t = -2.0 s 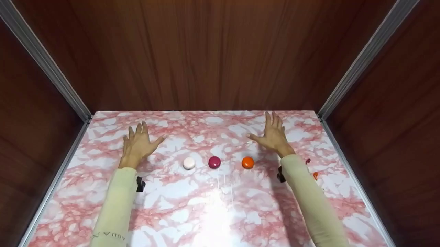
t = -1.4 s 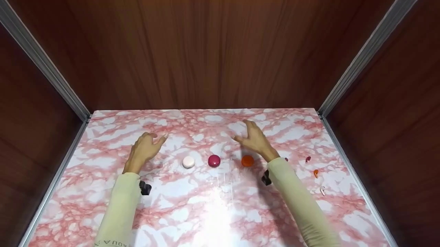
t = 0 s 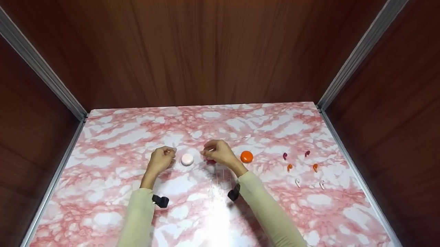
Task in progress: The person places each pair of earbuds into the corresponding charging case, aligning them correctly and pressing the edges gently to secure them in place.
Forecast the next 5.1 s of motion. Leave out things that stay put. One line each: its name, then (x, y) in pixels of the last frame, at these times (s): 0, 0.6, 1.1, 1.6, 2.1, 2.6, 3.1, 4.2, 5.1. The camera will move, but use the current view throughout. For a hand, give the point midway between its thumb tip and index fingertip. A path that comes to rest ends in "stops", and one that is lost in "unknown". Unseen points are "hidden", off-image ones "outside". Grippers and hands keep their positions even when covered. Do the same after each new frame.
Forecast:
round white charging case: (187, 159) (187, 159) (187, 160) (187, 160) (187, 158) (195, 158) (207, 158) (220, 161) (221, 161)
left hand: (179, 147) (185, 151) (185, 152) (188, 155) (189, 153) (198, 156) (211, 157) (223, 160) (225, 159)
right hand: (206, 148) (200, 153) (195, 153) (195, 155) (195, 156) (203, 157) (215, 156) (225, 154) (228, 154)

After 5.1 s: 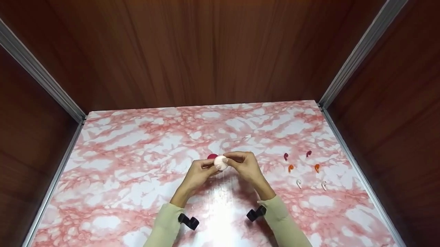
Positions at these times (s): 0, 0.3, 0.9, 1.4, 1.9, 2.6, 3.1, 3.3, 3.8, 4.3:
right hand: (227, 156) (228, 153) (229, 150) (229, 150) (235, 149) (253, 153) (273, 158) (279, 161) (292, 169) (297, 175)

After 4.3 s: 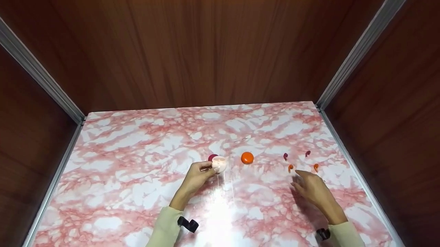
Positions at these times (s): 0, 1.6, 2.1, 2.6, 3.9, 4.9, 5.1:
white earbud: hidden hidden hidden hidden (261, 157) (237, 153) (232, 154)

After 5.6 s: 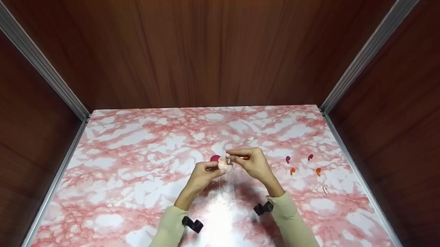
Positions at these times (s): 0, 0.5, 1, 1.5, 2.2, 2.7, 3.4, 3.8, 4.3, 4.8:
white earbud: (228, 157) (225, 159) (224, 160) (224, 161) (224, 164) (224, 164) (224, 164) stops
right hand: (231, 152) (229, 154) (228, 155) (228, 156) (228, 159) (230, 162) (229, 163) (235, 161) (256, 159) (286, 160)

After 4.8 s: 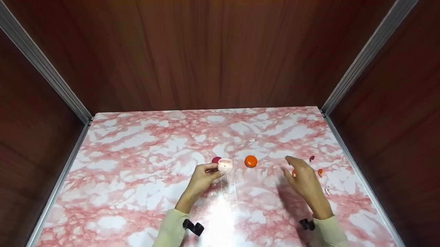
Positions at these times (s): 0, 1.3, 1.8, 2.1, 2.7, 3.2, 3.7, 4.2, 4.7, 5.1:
white earbud: (327, 190) hidden hidden hidden hidden hidden (306, 181) (283, 171) (266, 163) (253, 156)
right hand: (287, 161) (322, 180) (326, 187) (326, 189) (328, 188) (327, 186) (309, 174) (286, 165) (269, 157) (258, 151)

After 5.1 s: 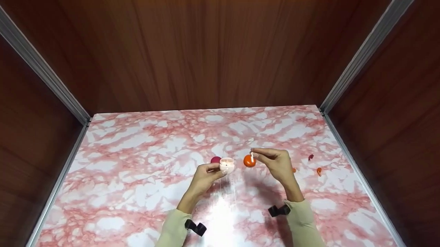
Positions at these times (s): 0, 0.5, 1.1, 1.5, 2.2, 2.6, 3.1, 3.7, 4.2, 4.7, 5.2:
white earbud: (252, 156) (239, 154) (232, 157) (231, 158) (230, 162) (230, 163) (230, 163) (230, 163) (230, 163) hidden hidden
right hand: (256, 150) (243, 148) (238, 151) (237, 153) (235, 159) (240, 153) (237, 155) (234, 156) (233, 155) (233, 156) (231, 160)

